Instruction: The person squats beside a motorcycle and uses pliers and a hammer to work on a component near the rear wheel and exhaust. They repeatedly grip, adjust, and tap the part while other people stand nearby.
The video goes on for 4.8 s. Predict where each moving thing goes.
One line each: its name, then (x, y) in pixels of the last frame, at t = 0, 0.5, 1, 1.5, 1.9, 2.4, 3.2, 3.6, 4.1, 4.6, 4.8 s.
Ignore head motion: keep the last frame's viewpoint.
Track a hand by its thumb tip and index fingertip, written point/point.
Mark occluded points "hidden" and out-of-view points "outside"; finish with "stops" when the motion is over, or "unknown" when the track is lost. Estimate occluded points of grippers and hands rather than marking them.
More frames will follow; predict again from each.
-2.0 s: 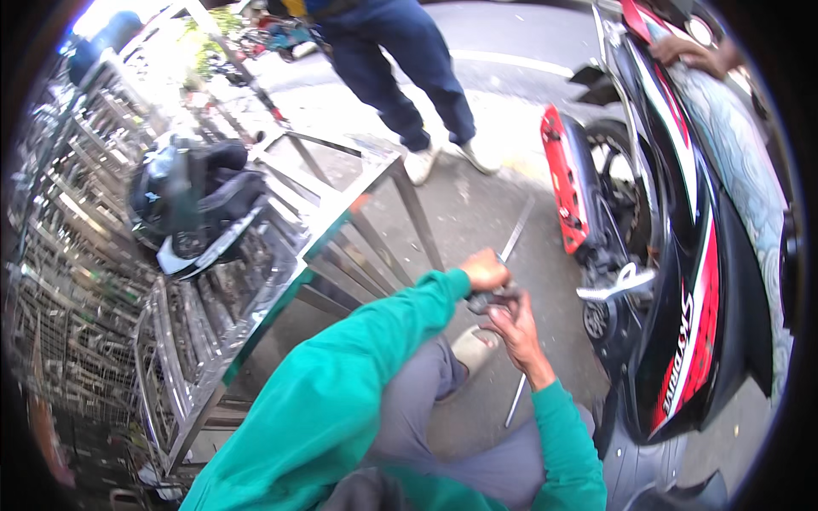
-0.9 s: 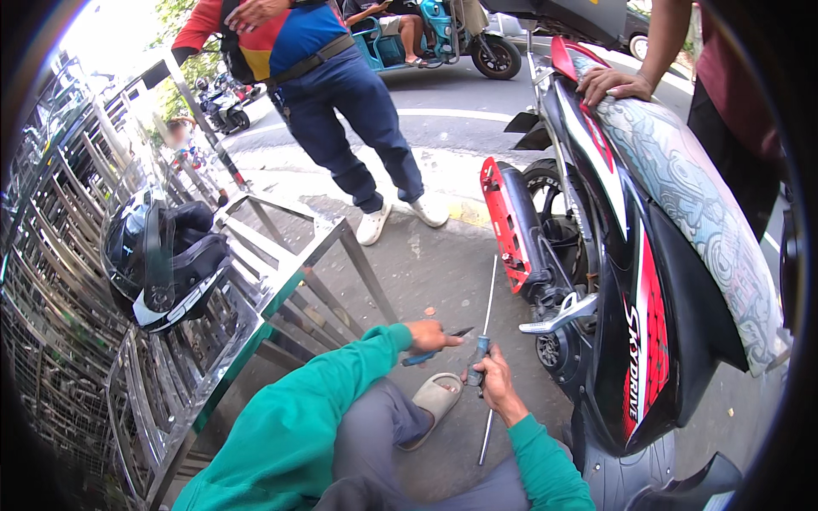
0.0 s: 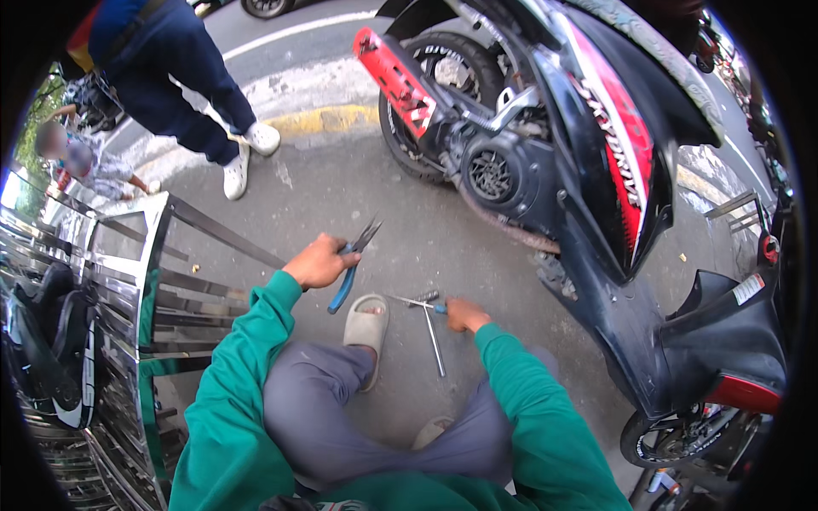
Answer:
blue-handled needle-nose pliers: (353, 258) (418, 262) (458, 256) (470, 235) (463, 228) (462, 224) (453, 222) (454, 217) (472, 229) (492, 237) (489, 238)
left hand: (360, 256)/(346, 254) (420, 260)/(430, 272) (458, 252)/(465, 264) (471, 247)/(464, 234) (456, 236)/(457, 218) (454, 231)/(457, 211) (444, 225)/(448, 209) (446, 222)/(447, 202) (460, 253)/(460, 234) (455, 253)/(453, 239) (451, 254)/(449, 242)
right hand: (456, 317)/(452, 307) (441, 285)/(426, 287) (457, 272)/(450, 273) (480, 237)/(461, 235) (475, 233)/(460, 227) (470, 228)/(458, 223) (465, 227)/(454, 221) (472, 219)/(452, 213) (487, 231)/(460, 234) (505, 236)/(485, 250) (494, 238)/(483, 252)

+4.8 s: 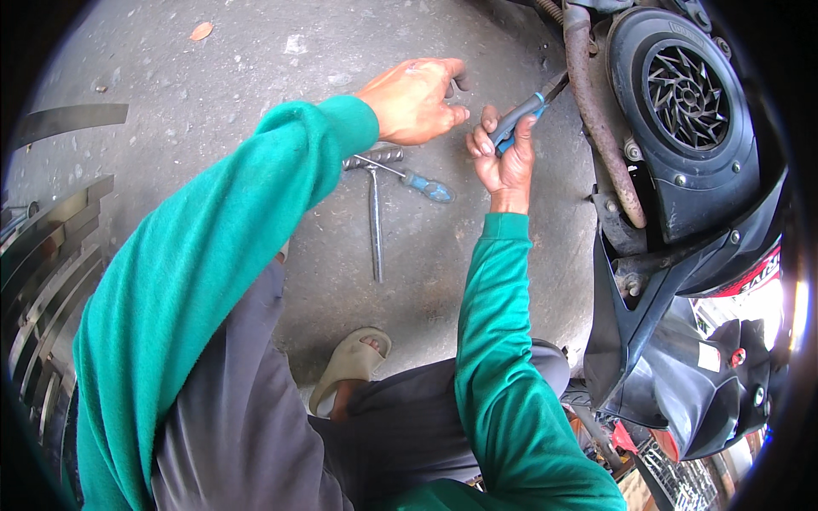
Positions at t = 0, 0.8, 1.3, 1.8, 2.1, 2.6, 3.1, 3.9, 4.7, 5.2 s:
blue-handled needle-nose pliers: (529, 111) (447, 123) (465, 102) (486, 82) (500, 73) (501, 65) (516, 63) (519, 71) (501, 86) (522, 87)
left hand: (462, 112)/(457, 84) (427, 119)/(422, 95) (440, 109)/(432, 83) (475, 88)/(464, 66) (490, 79)/(484, 49) (497, 73)/(489, 50) (505, 66)/(500, 46) (512, 102)/(524, 59) (492, 112)/(516, 75) (501, 121)/(539, 82)
right hand: (540, 119)/(505, 123) (438, 133)/(447, 139) (464, 116)/(434, 102) (483, 92)/(450, 63) (501, 85)/(461, 45) (502, 81)/(462, 37) (510, 78)/(475, 38) (513, 90)/(481, 57) (498, 102)/(472, 72) (501, 100)/(487, 70)

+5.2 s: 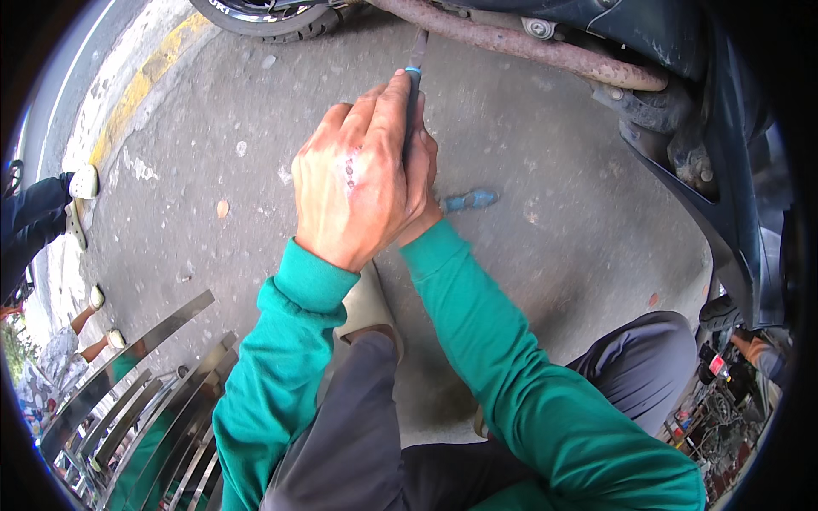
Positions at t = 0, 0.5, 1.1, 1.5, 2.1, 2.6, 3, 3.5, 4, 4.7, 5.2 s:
blue-handled needle-nose pliers: (413, 84) (426, 60) (425, 57) (416, 92) (393, 141) (426, 94) (428, 86) (428, 86) (432, 88) (437, 92) (433, 84)
left hand: (416, 136)/(406, 75) (428, 124)/(423, 59) (429, 131)/(428, 62) (418, 138)/(409, 75) (379, 128)/(379, 141) (410, 88)/(423, 103) (415, 81)/(429, 96) (417, 82)/(431, 97) (421, 81)/(435, 100) (422, 87)/(433, 106) (420, 78)/(432, 97)
right hand: (426, 101)/(380, 100) (427, 89)/(394, 100) (441, 82)/(417, 111) (449, 93)/(399, 103) (379, 165)/(365, 163) (398, 124)/(399, 115) (399, 115)/(404, 110) (402, 113)/(405, 110) (405, 116)/(408, 111) (408, 123)/(411, 123) (410, 111)/(407, 114)

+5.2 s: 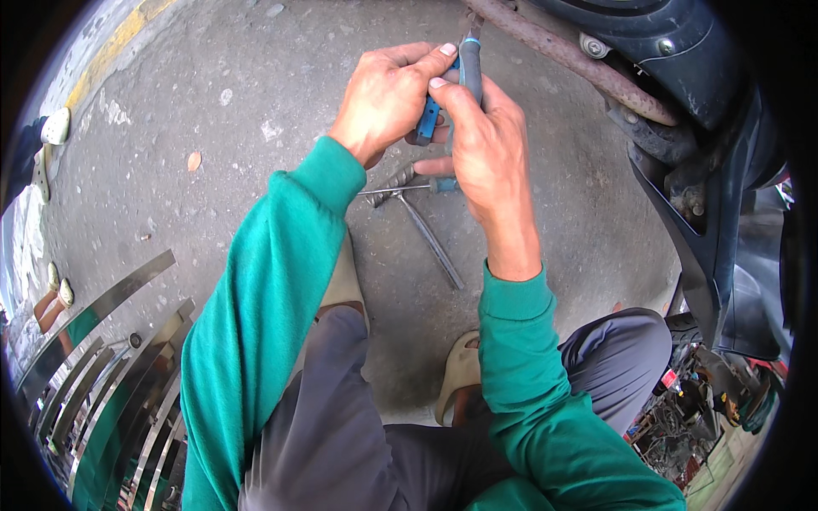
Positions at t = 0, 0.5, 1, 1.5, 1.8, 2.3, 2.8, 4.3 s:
blue-handled needle-nose pliers: (464, 61) (466, 62) (470, 63) (484, 72) (485, 69) (487, 59) (487, 64) (482, 56)
left hand: (450, 52)/(454, 75) (456, 50)/(455, 59) (463, 50)/(456, 66) (491, 66)/(481, 82) (499, 67)/(480, 82) (502, 71)/(480, 89) (512, 94)/(491, 95) (506, 88)/(490, 93)
right hand: (441, 81)/(428, 85) (453, 68)/(433, 75) (462, 74)/(443, 75) (493, 89)/(458, 78) (502, 88)/(460, 75) (493, 84)/(470, 86) (470, 92)/(473, 101) (449, 92)/(446, 93)

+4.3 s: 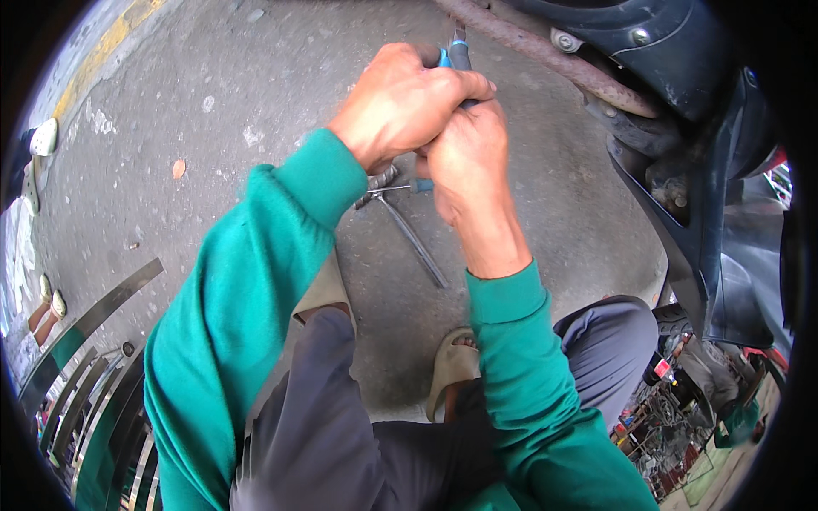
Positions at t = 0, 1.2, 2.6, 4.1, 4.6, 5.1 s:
blue-handled needle-nose pliers: (455, 56) (409, 60) (382, 36) (399, 37) (405, 86) (370, 87)
left hand: (479, 87)/(464, 93) (425, 83)/(402, 43) (355, 26)/(363, 36) (371, 51)/(382, 56) (410, 66)/(445, 104) (349, 95)/(338, 89)
right hand: (422, 93)/(420, 94) (358, 95)/(392, 71) (366, 8)/(344, 20) (381, 25)/(361, 37) (394, 59)/(391, 58) (343, 99)/(340, 92)

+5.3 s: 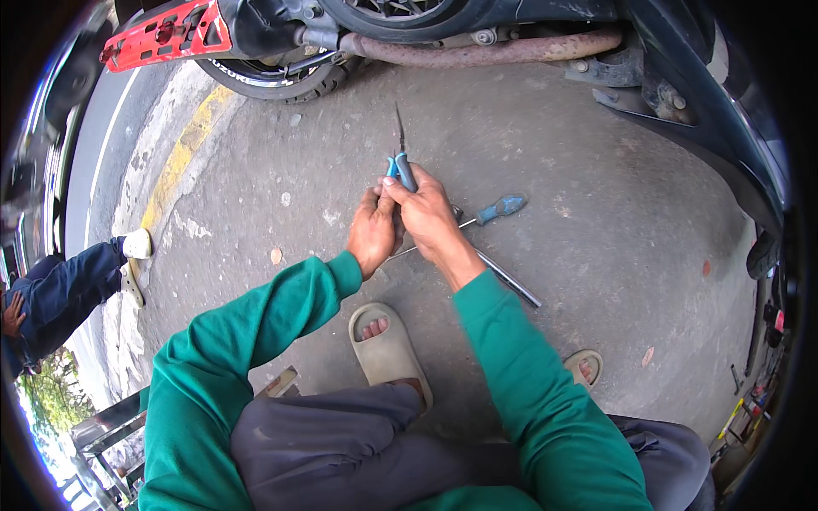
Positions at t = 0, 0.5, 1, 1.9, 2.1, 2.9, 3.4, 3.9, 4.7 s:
blue-handled needle-nose pliers: (400, 167) (399, 151) (383, 170) (386, 113) (387, 107) (393, 107) (389, 102) (388, 102) (396, 107)
left hand: (388, 181)/(392, 190) (387, 174)/(392, 170) (411, 220)/(407, 194) (376, 133)/(382, 157) (379, 124)/(386, 147) (365, 134)/(357, 145) (373, 149)/(370, 152) (365, 143)/(382, 144) (374, 141)/(388, 147)
right hand: (385, 176)/(386, 180) (383, 172)/(399, 156) (373, 202)/(397, 158) (393, 125)/(393, 137) (388, 118)/(392, 133) (385, 114)/(369, 116) (361, 117)/(368, 118) (364, 127)/(374, 124) (394, 138)/(382, 128)

